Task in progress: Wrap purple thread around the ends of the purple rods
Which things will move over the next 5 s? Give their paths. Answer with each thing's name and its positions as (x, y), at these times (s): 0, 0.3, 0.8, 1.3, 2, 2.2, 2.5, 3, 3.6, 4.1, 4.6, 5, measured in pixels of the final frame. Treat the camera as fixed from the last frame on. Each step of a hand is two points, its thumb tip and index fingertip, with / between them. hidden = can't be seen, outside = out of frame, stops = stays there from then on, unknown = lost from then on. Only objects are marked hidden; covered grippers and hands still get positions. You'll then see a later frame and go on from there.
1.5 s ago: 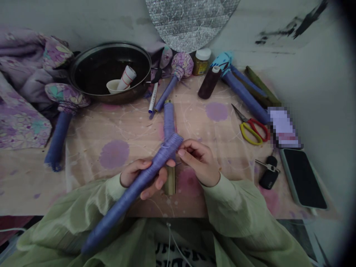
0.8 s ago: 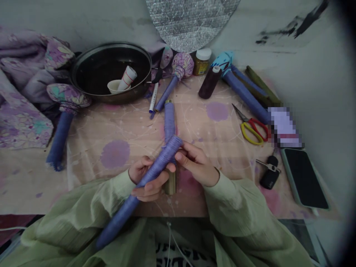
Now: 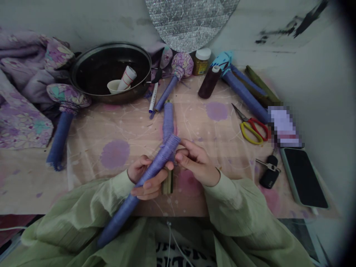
long rod fully wrapped in purple thread: (140, 190) (141, 189) (140, 190) (140, 191) (140, 195) (151, 188) (154, 183) (147, 183) (148, 183) (146, 187) (142, 190) (136, 191)
green bamboo stick partly wound with purple thread: (168, 137) (168, 137) (168, 137) (168, 137) (168, 137) (168, 137) (168, 137) (174, 150) (170, 133) stops
left hand: (155, 163)/(172, 168) (154, 164)/(171, 165) (154, 175)/(166, 171) (153, 176)/(167, 172) (154, 178)/(179, 188) (165, 178)/(179, 173) (170, 169)/(170, 160) (159, 160)/(170, 157) (159, 160)/(170, 159) (157, 158)/(172, 163) (156, 159)/(172, 164) (156, 158)/(168, 166)
right hand: (177, 155)/(168, 139) (181, 152)/(176, 132) (178, 150)/(173, 135) (174, 153)/(179, 155) (173, 159)/(167, 152) (176, 157)/(171, 151) (176, 151)/(176, 147) (181, 150)/(180, 154) (182, 152)/(181, 157) (177, 154)/(176, 160) stops

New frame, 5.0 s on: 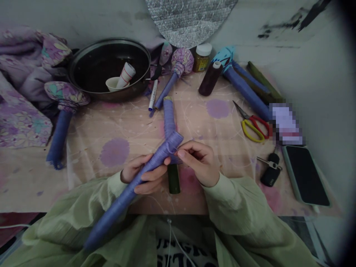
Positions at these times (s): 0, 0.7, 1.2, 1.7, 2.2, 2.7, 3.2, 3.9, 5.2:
long rod fully wrapped in purple thread: (136, 189) (132, 191) (125, 196) (135, 194) (157, 177) (152, 177) (151, 177) (142, 185) (143, 184)
green bamboo stick partly wound with purple thread: (170, 131) (170, 131) (170, 131) (170, 131) (163, 140) (168, 135) stops
strand of purple thread: (175, 153) (173, 152) (171, 153) (175, 157) (179, 161) (183, 158) (183, 158) (182, 152) (179, 149)
left hand: (156, 156)/(168, 164) (147, 160)/(156, 168) (147, 160)/(149, 171) unknown
right hand: (177, 151)/(177, 157) (174, 153)/(174, 158) (171, 154)/(173, 158) (174, 159)/(167, 155) (180, 150)/(179, 146) (183, 146)/(184, 153) (188, 147)/(187, 154) (183, 145)/(183, 150) (179, 148)/(182, 152)

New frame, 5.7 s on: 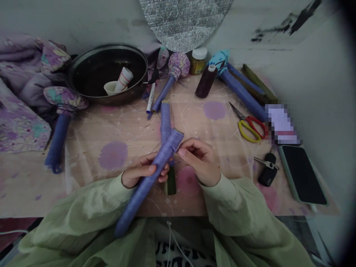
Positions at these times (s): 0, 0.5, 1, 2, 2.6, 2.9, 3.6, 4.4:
long rod fully wrapped in purple thread: (150, 182) (143, 184) (142, 185) (143, 187) (137, 190) (135, 190) (142, 188) (148, 181)
green bamboo stick partly wound with purple thread: (166, 132) (173, 157) (173, 157) (173, 157) (173, 157) (173, 157) (164, 140) (166, 134)
left hand: (156, 169)/(169, 166) (154, 159)/(169, 156) (152, 157)/(166, 155) (158, 166)/(166, 154) (153, 161)/(170, 157) (153, 161)/(170, 161) (154, 167)/(176, 170) (162, 169)/(163, 161)
right hand: (177, 150)/(180, 154) (179, 149)/(181, 153) (181, 149)/(182, 153) (182, 146)/(182, 151) (177, 148)/(178, 153) (176, 149)/(177, 154) (174, 154)/(174, 149) (182, 143)/(178, 148)

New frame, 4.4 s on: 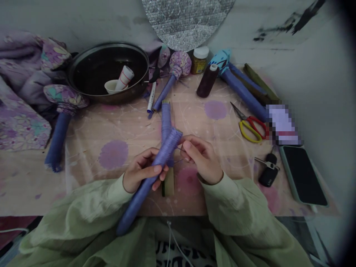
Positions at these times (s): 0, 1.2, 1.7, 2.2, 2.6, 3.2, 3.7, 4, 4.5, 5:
long rod fully wrapped in purple thread: (149, 181) (142, 185) (139, 186) (135, 187) (131, 188) (143, 188) (150, 184) (152, 183) (152, 184) (147, 190)
strand of purple thread: (180, 148) (180, 152) (177, 152) (174, 152) (175, 152) (174, 152) (176, 153) stops
left hand: (163, 169)/(163, 161) (156, 160)/(164, 147) (153, 159)/(165, 150) (153, 157)/(164, 157) (153, 156)/(151, 174) (153, 158)/(160, 172) (157, 168)/(173, 162) (158, 164)/(170, 166) (160, 162)/(174, 163) (164, 168)/(165, 176)
right hand: (183, 143)/(179, 148) (180, 148)/(181, 152) (177, 150)/(179, 156) (175, 152)/(177, 157) (175, 151)/(177, 156) (175, 153)/(178, 158) (177, 150)/(179, 156) (178, 149)/(182, 154) (178, 151)/(180, 156) (177, 150)/(179, 152)

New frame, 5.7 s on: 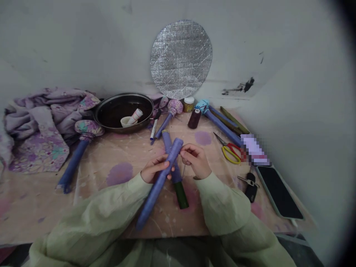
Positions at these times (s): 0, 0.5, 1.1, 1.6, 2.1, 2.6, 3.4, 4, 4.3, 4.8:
long rod fully wrapped in purple thread: (160, 182) (154, 186) (157, 188) (157, 188) (154, 192) (150, 193) (155, 193) (154, 192) stops
green bamboo stick partly wound with purple thread: (176, 172) (175, 169) (175, 169) (175, 169) (175, 169) (175, 169) (175, 169) (174, 170) (168, 155) (174, 170)
strand of purple thread: (184, 162) (180, 161) (177, 163) stops
left hand: (170, 164)/(173, 161) (163, 165)/(170, 165) (164, 173)/(169, 170) (165, 171)/(169, 168) (165, 169)/(172, 170) (163, 168)/(172, 171) (164, 174)/(171, 170) (165, 171)/(171, 169) (164, 169)/(170, 170) (163, 169)/(167, 171)
right hand: (180, 152)/(181, 155) (178, 159)/(180, 163) (178, 163)/(178, 167) stops

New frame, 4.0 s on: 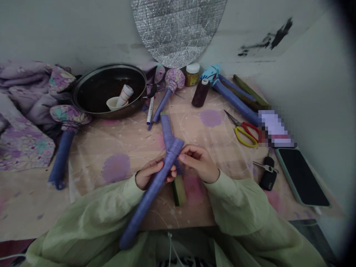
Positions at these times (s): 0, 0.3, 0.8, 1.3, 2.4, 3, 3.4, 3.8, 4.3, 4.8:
long rod fully wrapped in purple thread: (153, 191) (151, 192) (149, 192) (151, 193) (153, 195) (160, 186) (158, 187) (151, 192) (155, 186) (156, 184)
green bamboo stick partly wound with purple thread: (176, 165) (168, 145) (177, 163) (169, 144) (169, 144) (169, 144) (169, 144) (178, 161) (176, 159) (176, 159)
left hand: (164, 165)/(172, 161) (164, 162)/(172, 162) (162, 163)/(167, 165) (162, 167)/(166, 175) (167, 175)/(162, 187) (173, 176)/(171, 148) (173, 175)/(172, 147) (165, 171)/(168, 146) (168, 170)/(165, 142) (170, 170)/(165, 142)
right hand: (178, 156)/(181, 160) (178, 155)/(182, 159) (178, 155)/(181, 159) (177, 157)/(179, 157) (180, 165)/(177, 164) (179, 151)/(179, 154) (178, 152)/(181, 156) (180, 154)/(182, 157) (182, 155)/(184, 158) (181, 160)/(183, 163)

